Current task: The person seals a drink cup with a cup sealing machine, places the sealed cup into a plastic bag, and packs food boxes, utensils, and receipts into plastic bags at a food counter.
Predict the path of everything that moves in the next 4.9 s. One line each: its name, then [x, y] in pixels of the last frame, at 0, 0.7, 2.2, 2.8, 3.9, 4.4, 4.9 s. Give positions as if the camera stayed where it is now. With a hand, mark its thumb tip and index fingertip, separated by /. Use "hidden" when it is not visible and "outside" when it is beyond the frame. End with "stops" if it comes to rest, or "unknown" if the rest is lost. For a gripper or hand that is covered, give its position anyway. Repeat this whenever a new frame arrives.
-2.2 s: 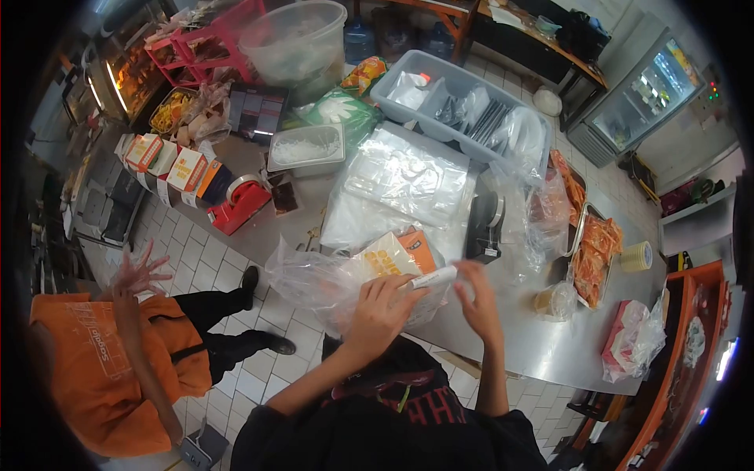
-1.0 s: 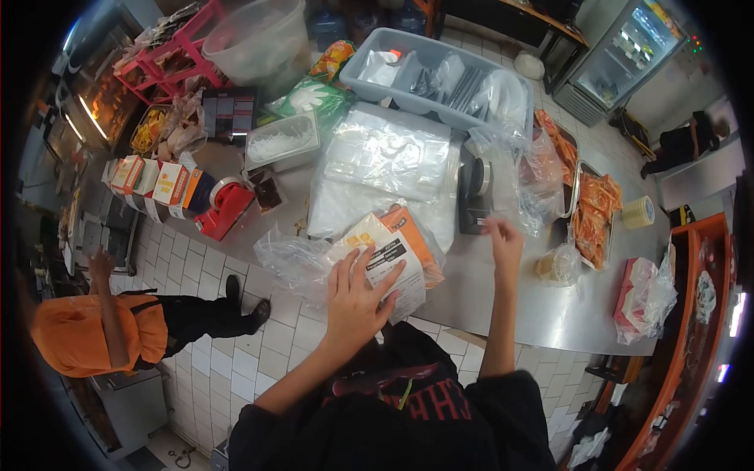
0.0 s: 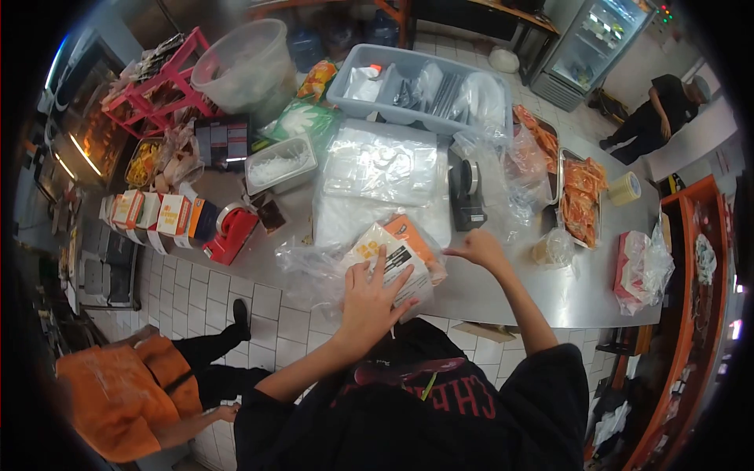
white order receipt with black header: [406, 271] [390, 285] stops
clear bag of orange and cream food boxes: [379, 261] [407, 271] stops
sealed drink cup in clear bag: [551, 248] [551, 248] [551, 248] [561, 263] [538, 312] [586, 408] [601, 454]
left hand: [407, 297]/[415, 268] [472, 226]/[473, 228] [562, 228]/[556, 212] [577, 244]/[577, 244] [609, 297]/[618, 291] unknown
right hand: [445, 255]/[471, 254] [491, 326]/[490, 318] [574, 264]/[581, 263] [590, 272]/[582, 270] [594, 304]/[584, 303] unknown

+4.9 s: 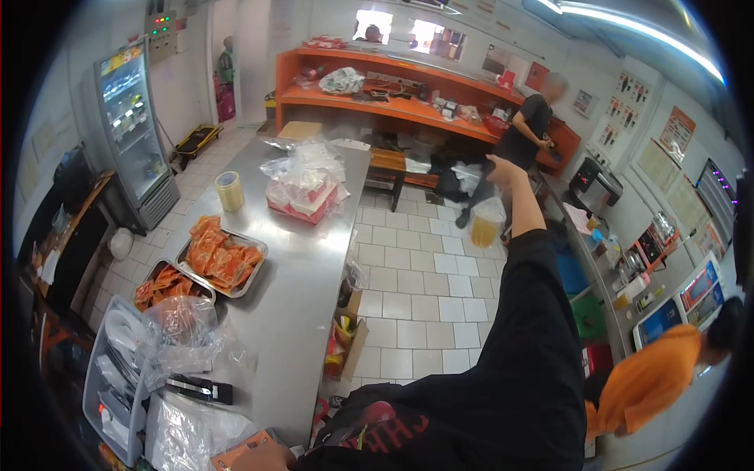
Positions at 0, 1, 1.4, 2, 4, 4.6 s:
clear bag of orange and cream food boxes: [247, 455] [247, 455] [247, 455] outside hidden outside
sealed drink cup in clear bag: [485, 224] [212, 416] hidden hidden hidden hidden
right hand: [489, 182]/[486, 156] [313, 416]/[275, 414] unknown

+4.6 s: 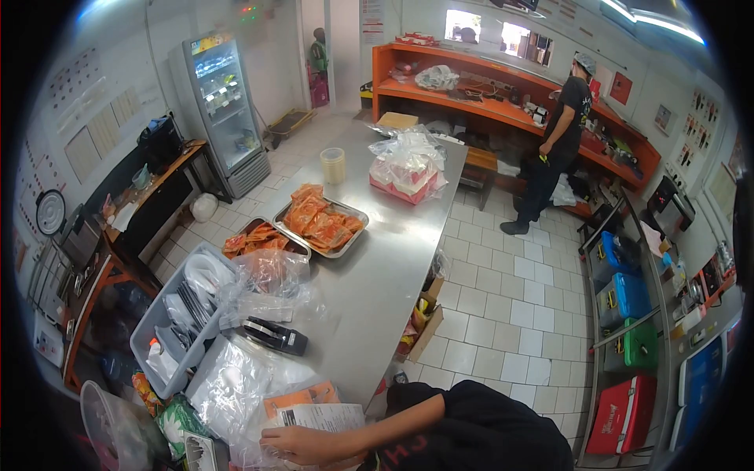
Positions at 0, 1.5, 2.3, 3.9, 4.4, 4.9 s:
clear bag of orange and cream food boxes: [302, 420] [302, 420] [303, 429] [302, 396] stops
left hand: outside/[247, 461] [253, 467]/[242, 453] [293, 462]/[294, 460] unknown
right hand: [277, 455]/[264, 447] outside [290, 411]/[275, 406] unknown

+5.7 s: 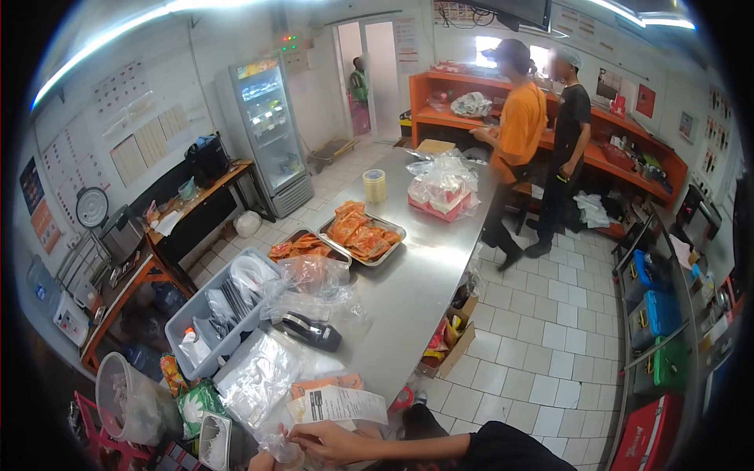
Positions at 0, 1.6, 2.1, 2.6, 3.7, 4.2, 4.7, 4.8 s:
sealed drink cup in clear bag: [289, 457] hidden hidden hidden [269, 437] stops

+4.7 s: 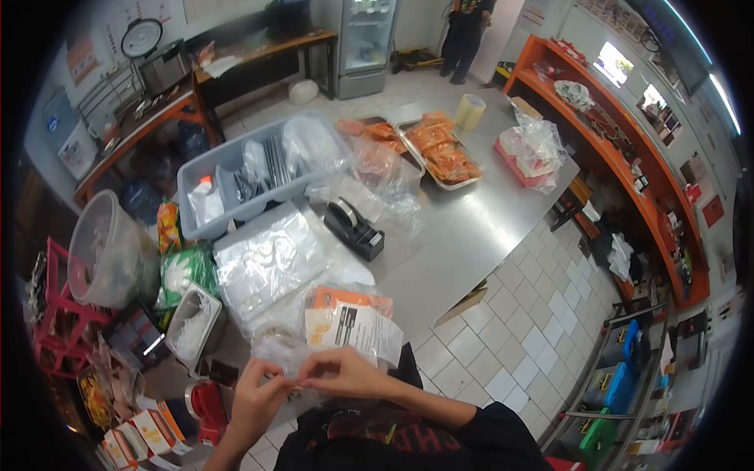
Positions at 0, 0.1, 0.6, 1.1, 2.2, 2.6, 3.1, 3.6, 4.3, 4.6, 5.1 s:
white order receipt with black header: [363, 332] [363, 332] [363, 332] [363, 332] [523, 162] [522, 167] [523, 166] [523, 166] [523, 166] [523, 166] hidden
clear bag of orange and cream food boxes: [345, 336] [347, 337] [355, 344] [387, 334] [523, 180] [520, 182] [523, 176] stops
sealed drink cup in clear bag: [277, 345] [276, 348] [275, 344] hidden [523, 184] [502, 198] stops
left hand: [294, 392]/[290, 385] [293, 391]/[291, 384] [277, 364]/[280, 362] [396, 390]/[423, 386] [434, 330]/[421, 320] [423, 346]/[418, 338] [405, 345]/[390, 342] [492, 281]/[477, 285] [498, 356]/[491, 358] [456, 436]/[451, 433] [360, 469]/[359, 462]
right hand: [308, 383]/[304, 380] [306, 385]/[302, 381] [326, 388]/[325, 389] [342, 376]/[329, 355] [532, 159]/[534, 155] [522, 179]/[519, 173] [547, 147]/[543, 127] [527, 153]/[523, 135] [533, 129]/[529, 111] [444, 272]/[422, 260] [282, 279]/[274, 272]

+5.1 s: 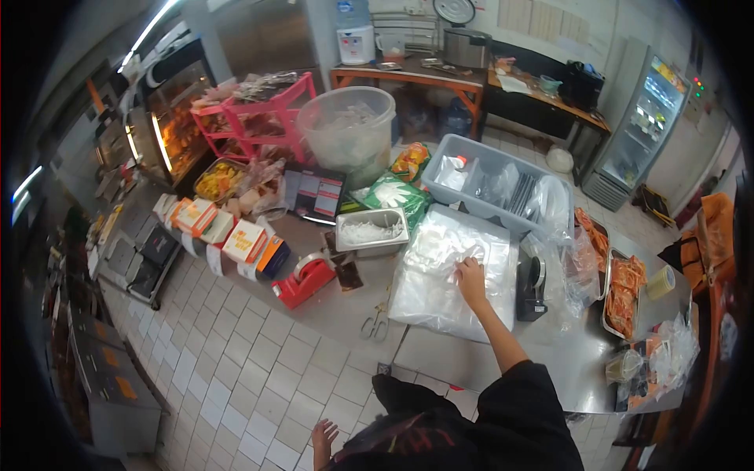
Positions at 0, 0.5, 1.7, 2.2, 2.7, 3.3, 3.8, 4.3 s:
empty clear plastic bag: [459, 251] [457, 245] [412, 280] [338, 291] [319, 302] hidden hidden [247, 256]
small cream food box: [245, 240] [245, 240] [245, 240] [238, 232] [290, 221] [282, 224] stops
orange and navy food box: [270, 254] [270, 254] [270, 254] [270, 254] [270, 254] [278, 257] [275, 250] [291, 199]
long white order receipt: [246, 271] [246, 271] [246, 271] [246, 271] [246, 271] [240, 261] [238, 271] [266, 250]
left hand: [321, 422]/[326, 419] [331, 355]/[335, 359] [406, 247]/[416, 248] [354, 314]/[353, 291] [335, 323]/[342, 310] [240, 273]/[240, 276] [241, 289]/[226, 285] [263, 275]/[257, 266]
right hand: [459, 270]/[460, 261] [434, 235]/[435, 230] [399, 196]/[398, 173] [239, 250]/[240, 213] [270, 242]/[278, 231] [262, 275]/[260, 231] [248, 259]/[250, 225] [254, 203]/[257, 163]

